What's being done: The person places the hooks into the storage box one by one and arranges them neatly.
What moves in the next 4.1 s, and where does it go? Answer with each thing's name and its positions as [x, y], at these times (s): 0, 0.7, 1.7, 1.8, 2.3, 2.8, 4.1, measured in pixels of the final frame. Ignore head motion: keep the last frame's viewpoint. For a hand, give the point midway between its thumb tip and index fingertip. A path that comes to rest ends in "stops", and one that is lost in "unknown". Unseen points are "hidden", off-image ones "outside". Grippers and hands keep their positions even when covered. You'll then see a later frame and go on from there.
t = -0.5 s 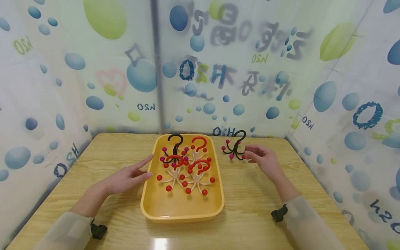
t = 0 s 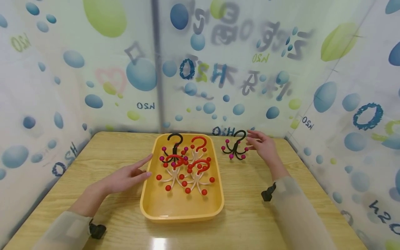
black hook with pink ball tips: [235, 147] [235, 148] [242, 154] [242, 155] [237, 169] [209, 185] [178, 194]
right hand: [244, 134] [241, 135] [248, 140] [249, 142] [248, 155] [218, 171] [182, 181]

